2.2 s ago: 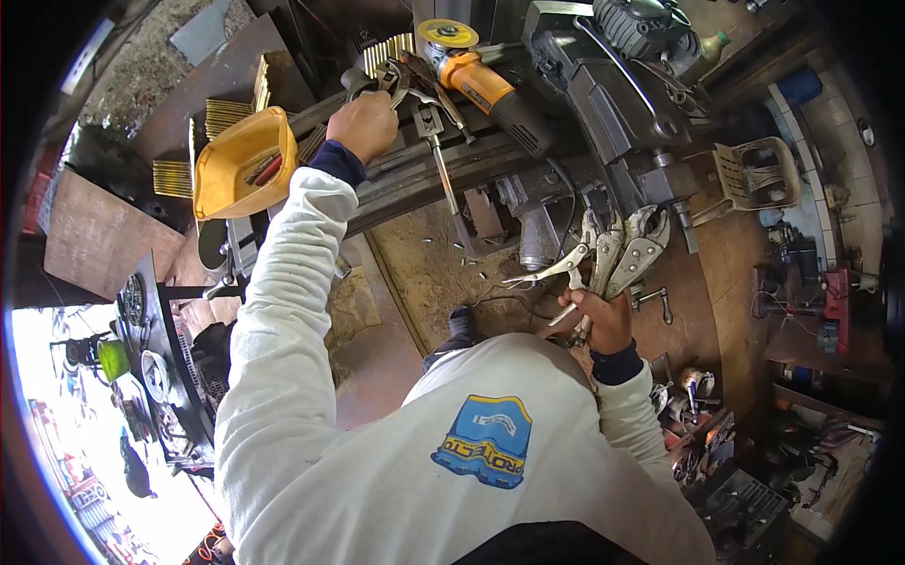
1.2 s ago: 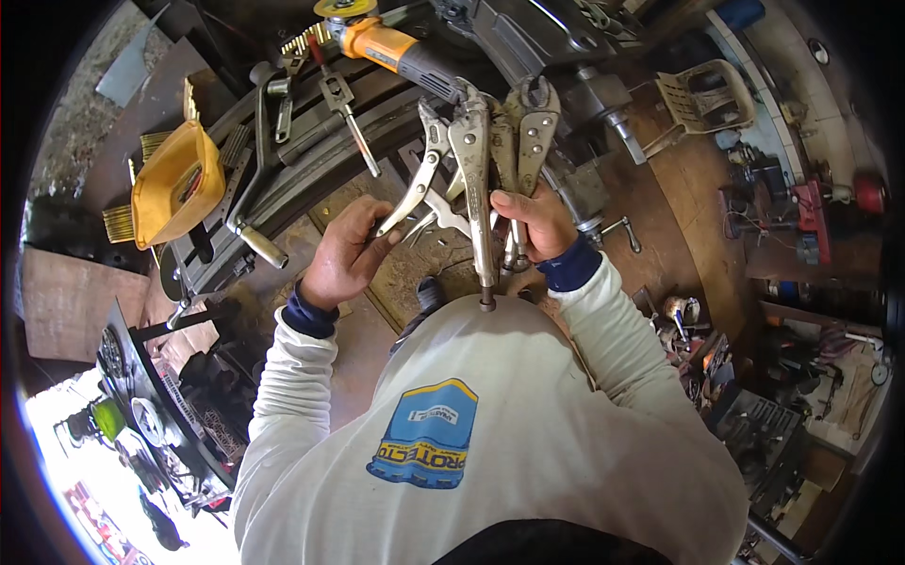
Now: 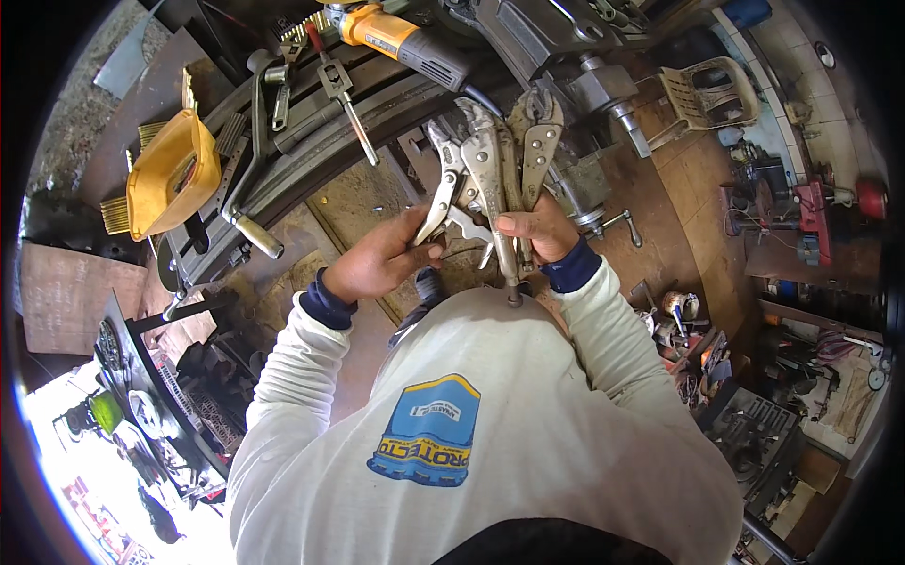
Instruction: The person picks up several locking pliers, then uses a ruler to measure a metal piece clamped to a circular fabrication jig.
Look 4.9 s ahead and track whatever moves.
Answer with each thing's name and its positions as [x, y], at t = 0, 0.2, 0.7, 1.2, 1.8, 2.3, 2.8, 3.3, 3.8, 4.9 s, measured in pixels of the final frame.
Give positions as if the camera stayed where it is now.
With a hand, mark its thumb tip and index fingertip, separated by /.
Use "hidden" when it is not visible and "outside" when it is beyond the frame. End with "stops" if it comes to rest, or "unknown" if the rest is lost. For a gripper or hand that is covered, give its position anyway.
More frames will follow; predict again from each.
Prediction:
bunch of locking pliers: [478, 181] [472, 187] [456, 200] [376, 190] [415, 182] [426, 190] [424, 191] [433, 189] [415, 202] [496, 295]
silver curved-jaw locking pliers: [537, 148] [531, 149] [498, 141] [498, 134] [468, 153] [475, 164] [486, 172] [501, 164] [534, 170] [593, 373]
tarnished locking pliers: [478, 167] [472, 173] [446, 200] [367, 195] hidden hidden hidden hidden hidden hidden
left hand: [436, 245]/[446, 222] [451, 243]/[457, 222] [448, 225]/[456, 206] [369, 207]/[375, 210] [464, 239]/[429, 193] [453, 242]/[432, 206] [443, 248]/[421, 220] [456, 249]/[436, 214] [455, 264]/[438, 217] [491, 321]/[486, 297]
right hand: [498, 220]/[482, 186] [494, 224]/[476, 186] [491, 176]/[479, 191] [506, 140]/[469, 136] [459, 164]/[459, 193] [445, 216]/[456, 199] [470, 214]/[471, 201] [488, 221]/[480, 201] [534, 213]/[511, 167] [596, 367]/[593, 366]

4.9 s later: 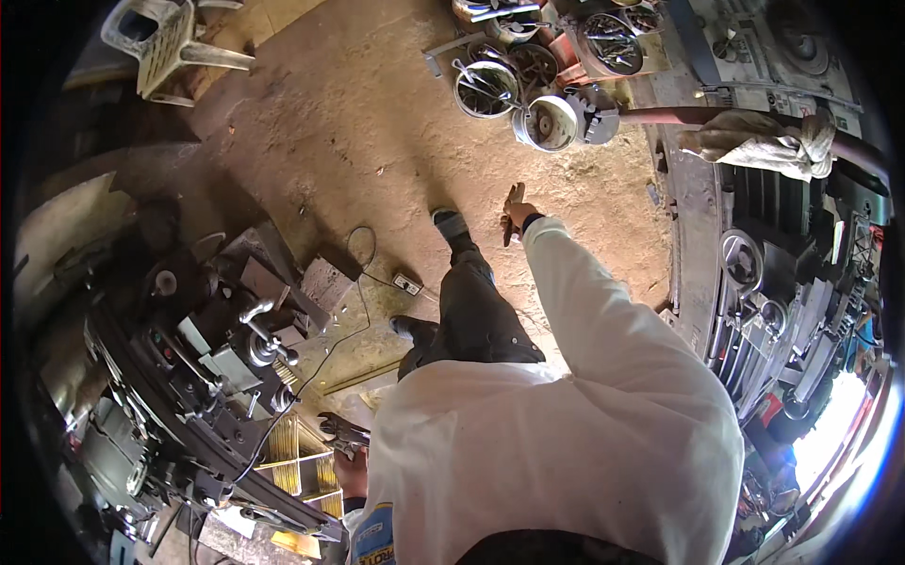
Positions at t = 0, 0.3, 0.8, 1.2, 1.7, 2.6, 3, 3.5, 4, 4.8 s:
bunch of locking pliers: [344, 434] [343, 427] [338, 418] [349, 384] [286, 420] [309, 439] [363, 358] [490, 223] hidden hidden
silver curved-jaw locking pliers: [512, 212] [500, 193] [529, 133] hidden hidden hidden hidden hidden hidden hidden
left hand: [360, 448]/[344, 443] [361, 443]/[347, 437] [361, 439]/[348, 435] [367, 400]/[355, 392] [317, 441]/[302, 433] [334, 451]/[318, 440] [392, 419]/[387, 417] [439, 428]/[448, 427] [527, 364]/[541, 340] [541, 420]/[533, 408]
right hand: [504, 207]/[502, 209] [499, 186]/[496, 186] [510, 158]/[509, 154] [458, 234]/[466, 237] [325, 415]/[304, 400] [340, 447]/[332, 435] [388, 371]/[381, 353] [508, 234]/[512, 218] [394, 192]/[388, 178] [397, 332]/[384, 321]

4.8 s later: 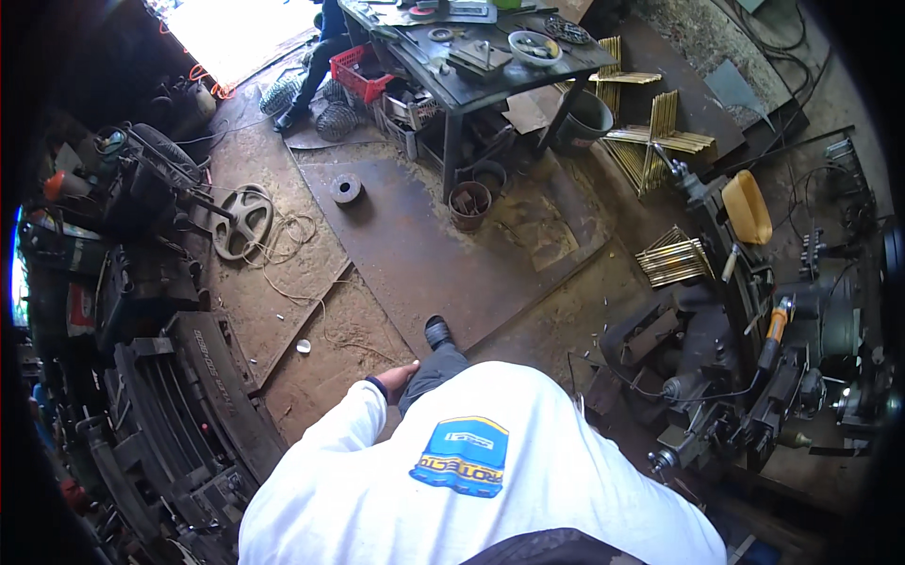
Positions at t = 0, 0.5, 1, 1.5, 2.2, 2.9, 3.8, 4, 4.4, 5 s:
bunch of locking pliers: hidden [537, 342] [513, 305] hidden hidden hidden [387, 290] [384, 297] [377, 316] [439, 339]
steel locking pliers with open handles: hidden hidden outside outside [390, 2] [380, 2] [405, 2] [408, 17] [421, 72] [493, 165]
left hand: [415, 360]/[429, 375] [376, 217]/[378, 222] [340, 113]/[339, 118] [382, 15]/[384, 12] [385, 11]/[392, 7] [384, 8]/[381, 4] [404, 14]/[417, 31] [407, 33]/[421, 51] [434, 70]/[446, 87] [506, 157]/[514, 197]
right hand: [564, 430]/[571, 430] [529, 359]/[536, 364] [496, 318]/[503, 325] [435, 292]/[440, 306] [405, 272]/[411, 288] [387, 271]/[393, 287] [357, 280]/[360, 295] [355, 289]/[357, 301] [358, 310]/[360, 314] [408, 323]/[420, 330]

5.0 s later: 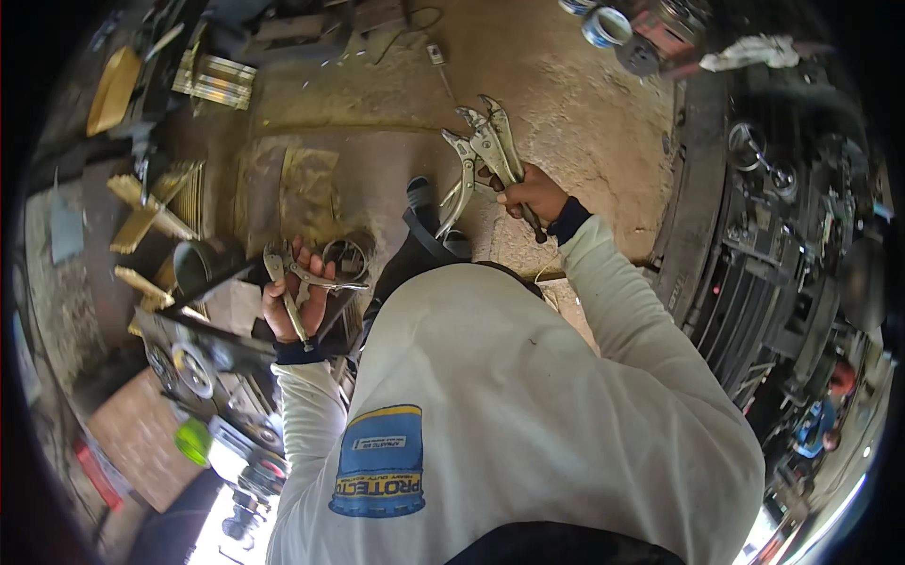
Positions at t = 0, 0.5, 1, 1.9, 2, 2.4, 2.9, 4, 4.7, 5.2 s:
bunch of locking pliers: [486, 158] [570, 174] [517, 287] [566, 160] [565, 145] [618, 125] outside outside outside outside
steel locking pliers with open handles: [297, 287] [322, 111] [444, 29] outside outside outside outside hidden hidden hidden
left hand: [280, 285]/[301, 237] [328, 104]/[342, 97] [444, 34]/[446, 39] outside outside outside outside unknown
right hand: [501, 197]/[495, 182] [558, 200]/[567, 202] [505, 282]/[503, 287] [554, 148]/[548, 164] [554, 137]/[549, 152] [605, 120]/[603, 131] outside outside outside outside

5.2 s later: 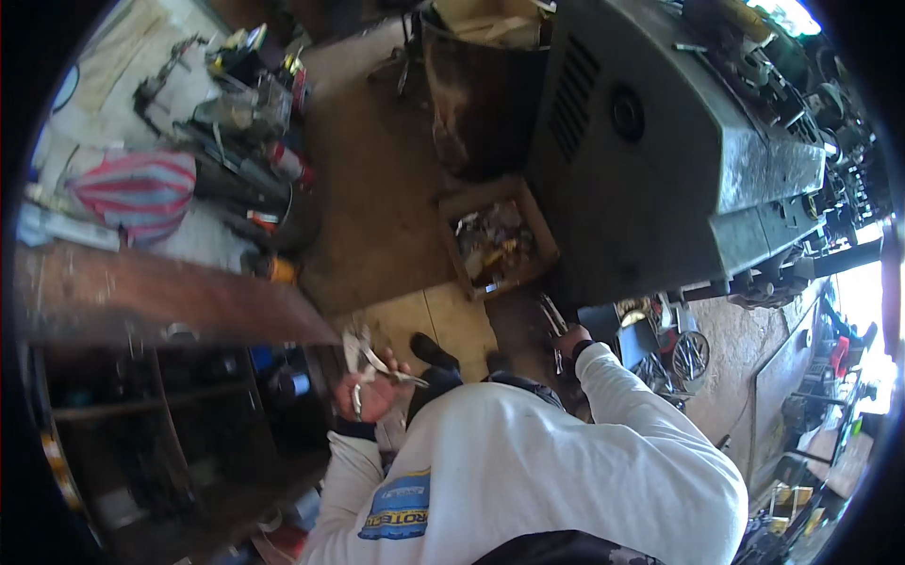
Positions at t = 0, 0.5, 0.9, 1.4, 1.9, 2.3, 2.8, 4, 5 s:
bunch of locking pliers: [554, 322] [504, 300] [455, 192] [409, 100] [364, 82] [360, 39] [357, 35] hidden outside
steel locking pliers with open handles: [365, 367] [281, 185] [280, 146] [268, 102] [276, 51] [268, 68] [303, 16] outside hidden
left hand: [350, 375]/[387, 349] [279, 187]/[294, 176] [284, 142]/[290, 141] [275, 99]/[280, 99] [279, 50]/[285, 50] [270, 71]/[272, 73] [305, 17]/[306, 18] outside outside
right hand: [553, 341]/[564, 337] [513, 317]/[519, 317] [456, 227]/[461, 229] [409, 106]/[418, 112] [361, 83]/[368, 89] [357, 41]/[363, 45] [348, 36]/[352, 41] [393, 5]/[392, 12] outside

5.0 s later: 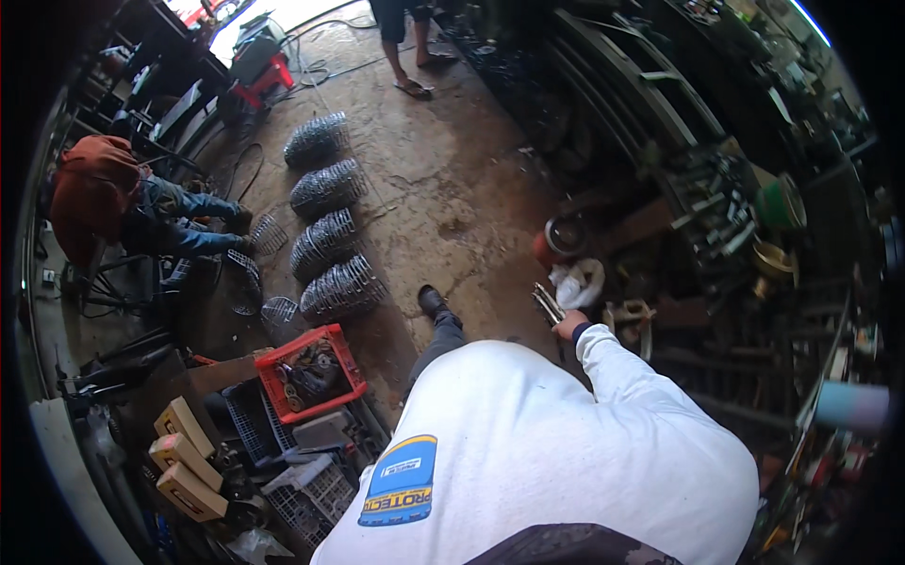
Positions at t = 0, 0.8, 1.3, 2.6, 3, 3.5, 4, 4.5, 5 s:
bunch of locking pliers: [549, 307] [403, 77] [355, 35] outside outside [260, 14] [261, 28] [264, 29] outside
steel locking pliers with open handles: hidden [387, 287] [339, 167] [288, 54] [292, 44] [322, 3] outside outside outside
left hand: [402, 436]/[402, 434] [390, 284]/[395, 288] [340, 165]/[343, 172] [292, 48]/[293, 55] [294, 37]/[295, 47] [320, 0]/[324, 7] outside outside outside
right hand: [554, 332]/[562, 322] [429, 93]/[429, 93] [367, 48]/[369, 50] [373, 3]/[380, 3] outside [265, 17]/[267, 18] [263, 28]/[267, 28] [267, 26]/[269, 26] outside

